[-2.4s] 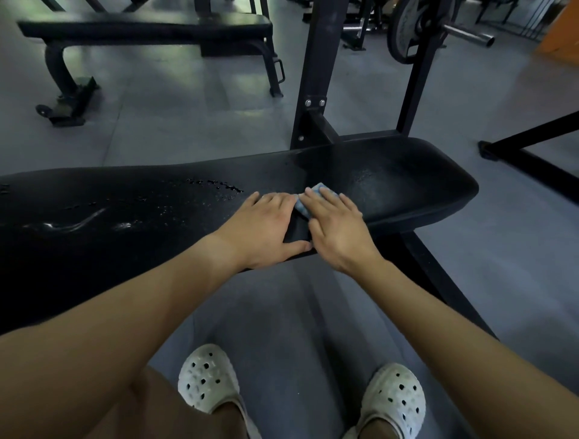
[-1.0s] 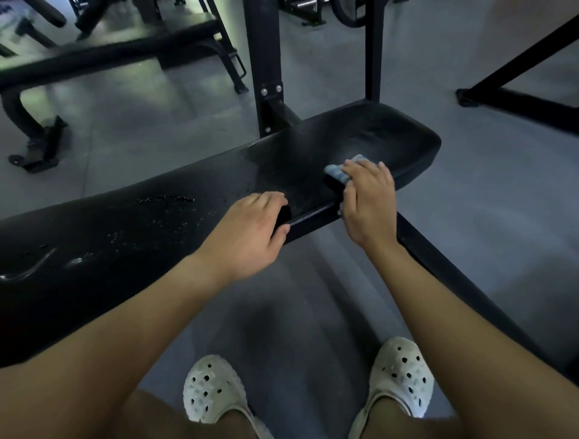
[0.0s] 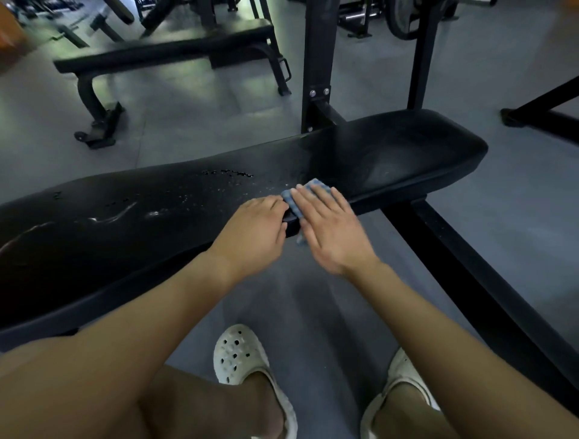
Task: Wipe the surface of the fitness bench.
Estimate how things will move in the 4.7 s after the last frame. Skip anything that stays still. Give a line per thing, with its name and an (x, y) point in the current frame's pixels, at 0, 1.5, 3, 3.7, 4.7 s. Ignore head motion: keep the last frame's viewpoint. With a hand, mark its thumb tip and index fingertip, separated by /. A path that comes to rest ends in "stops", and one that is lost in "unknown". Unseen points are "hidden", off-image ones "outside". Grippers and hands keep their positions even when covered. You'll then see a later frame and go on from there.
blue checkered cloth: (303, 195) (304, 186) (309, 145) (278, 146) (306, 153)
left hand: (281, 224)/(282, 209) (274, 219)/(284, 214) (265, 191)/(261, 178) (266, 184)/(263, 171) (286, 182)/(290, 175)
right hand: (304, 219)/(297, 191) (300, 202)/(302, 194) (304, 153)/(305, 145) (282, 152)/(270, 140) (308, 163)/(303, 147)

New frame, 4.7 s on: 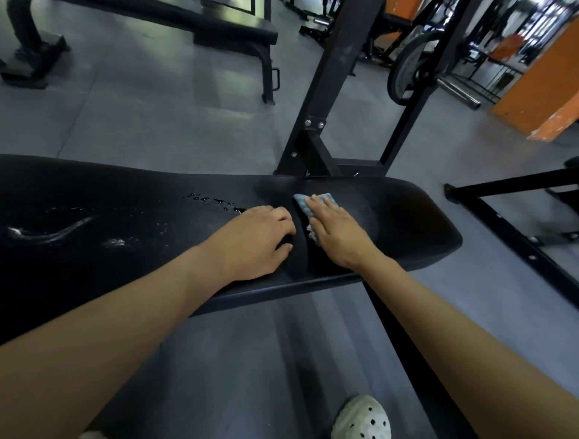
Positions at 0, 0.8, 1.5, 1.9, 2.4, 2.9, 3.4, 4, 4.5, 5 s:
blue checkered cloth: (313, 205) (341, 214) (270, 222) (285, 215) (260, 211) (242, 196) (228, 227) (247, 245) (287, 251) (306, 258)
left hand: (295, 241)/(298, 231) (294, 257)/(298, 246) (219, 289)/(214, 263) (219, 294)/(215, 260) (221, 274)/(214, 245) (217, 252)/(209, 230) (213, 266)/(206, 241) (224, 298)/(203, 257) (257, 304)/(252, 275) (264, 304)/(257, 282)
right hand: (314, 217)/(310, 197) (334, 225)/(332, 211) (263, 242)/(261, 219) (283, 227)/(283, 206) (259, 225)/(255, 202) (245, 213)/(237, 190) (230, 248)/(222, 218) (252, 266)/(244, 235) (292, 276)/(287, 247) (297, 283)/(299, 253)

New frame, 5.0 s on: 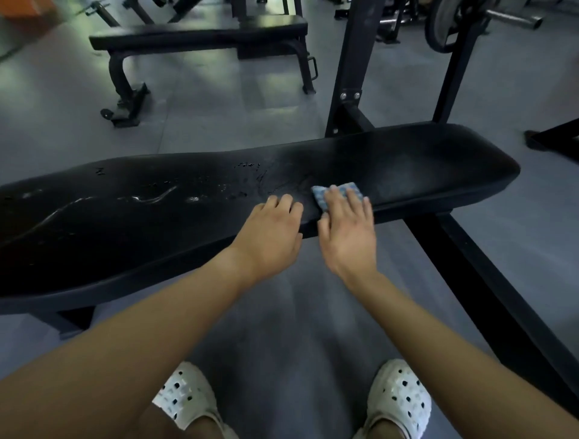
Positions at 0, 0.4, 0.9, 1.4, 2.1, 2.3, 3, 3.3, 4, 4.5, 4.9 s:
blue checkered cloth: (335, 195) (375, 193) (342, 203) (289, 215) (275, 214) (309, 203) (275, 193) (263, 178) (263, 161) (271, 160) (309, 139)
left hand: (301, 232)/(294, 216) (295, 240)/(292, 215) (272, 243)/(267, 219) (261, 245)/(255, 218) (252, 240)/(242, 218) (249, 239)/(242, 216) (244, 223)/(243, 222) (241, 215)/(238, 200) (234, 188)/(237, 189) (251, 176)/(259, 170) (264, 171)/(264, 164)
right hand: (328, 215)/(330, 194) (367, 209)/(374, 187) (347, 224)/(347, 191) (295, 236)/(287, 205) (291, 236)/(280, 205) (318, 222)/(313, 196) (273, 203)/(275, 184) (266, 186)/(259, 172) (264, 169)/(260, 155) (271, 174)/(265, 159) (308, 143)/(313, 132)

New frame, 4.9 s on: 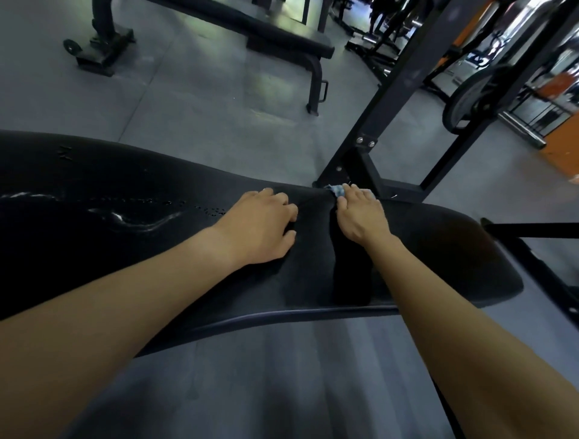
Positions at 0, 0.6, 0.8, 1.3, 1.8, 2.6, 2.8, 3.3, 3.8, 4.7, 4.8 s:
blue checkered cloth: (342, 191) (313, 191) (306, 197) (273, 200) (276, 204) (297, 199) (282, 217) (388, 252) (484, 286) (472, 296) (450, 297)
left hand: (300, 227)/(296, 213) (301, 225)/(294, 217) (294, 228)/(299, 215) (251, 212)/(250, 212) (246, 209)/(250, 211) (255, 237)/(258, 220) (280, 261)/(282, 245) (359, 304)/(358, 292) (420, 307)/(396, 284) (411, 304)/(391, 292) (408, 303)/(389, 293)
right hand: (342, 198)/(346, 184) (310, 202)/(309, 183) (313, 209)/(305, 189) (280, 215)/(268, 192) (279, 220)/(269, 196) (299, 211)/(297, 189) (287, 232)/(281, 207) (403, 269)/(388, 248) (490, 297)/(475, 283) (459, 307)/(481, 301) (434, 312)/(461, 305)

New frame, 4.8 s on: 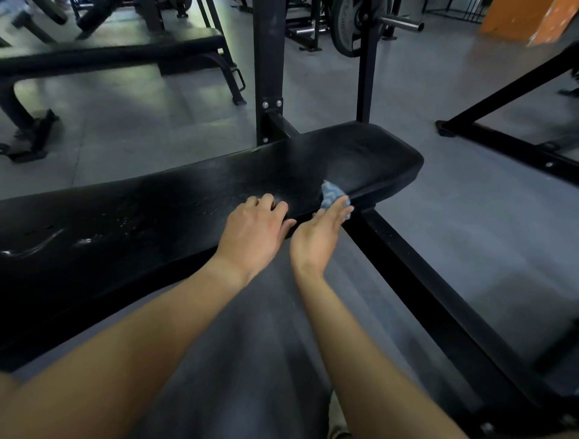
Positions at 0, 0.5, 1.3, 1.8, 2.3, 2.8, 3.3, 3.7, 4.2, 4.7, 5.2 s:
blue checkered cloth: (334, 196) (302, 207) (244, 209) (216, 219) (142, 247) (107, 246) (98, 226) (116, 192) (96, 224) (64, 259) (92, 251)
left hand: (289, 217)/(273, 217) (235, 243)/(233, 223) (211, 252)/(204, 230) (181, 257)/(180, 241) (108, 281)/(88, 270) (80, 300)/(81, 269) (81, 295)/(81, 269) (76, 294)/(78, 270) (72, 301)/(80, 270) (27, 331)/(35, 292) (23, 340)/(25, 304)
right hand: (325, 215)/(350, 199) (296, 233)/(320, 206) (257, 222)/(252, 206) (226, 228)/(221, 210) (148, 260)/(134, 237) (114, 259)/(99, 240) (103, 237)/(93, 220) (118, 197)/(119, 184) (102, 227)/(94, 214) (53, 279)/(54, 266) (76, 270)/(85, 249)

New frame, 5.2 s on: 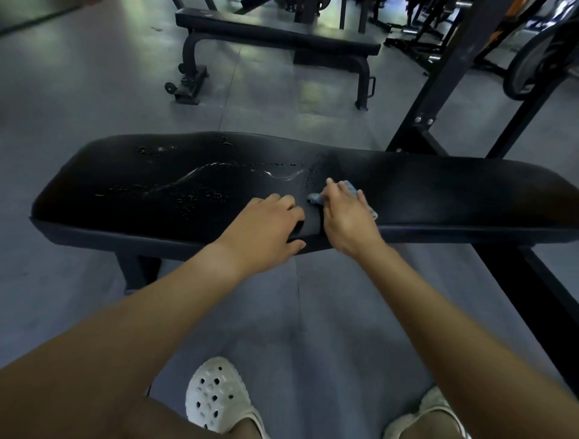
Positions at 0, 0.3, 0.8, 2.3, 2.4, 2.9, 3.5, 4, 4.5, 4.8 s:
blue checkered cloth: (340, 195) (353, 210) (349, 219) (351, 223) (356, 223) (307, 228) (322, 219) (296, 221) (283, 199) (298, 162)
left hand: (309, 239)/(305, 216) (308, 238)/(300, 219) (308, 240)/(299, 229) (293, 243)/(293, 221) (284, 243)/(276, 226) (267, 239)/(263, 227) (266, 240)/(261, 227) (271, 237)/(267, 221) (264, 221)/(260, 230) (259, 198)/(259, 193)
right hand: (328, 204)/(329, 191) (353, 223)/(345, 203) (340, 236)/(330, 219) (357, 241)/(356, 208) (359, 240)/(360, 209) (315, 236)/(315, 213) (333, 216)/(330, 207) (304, 218)/(299, 218) (284, 207)/(284, 197) (299, 175)/(300, 165)

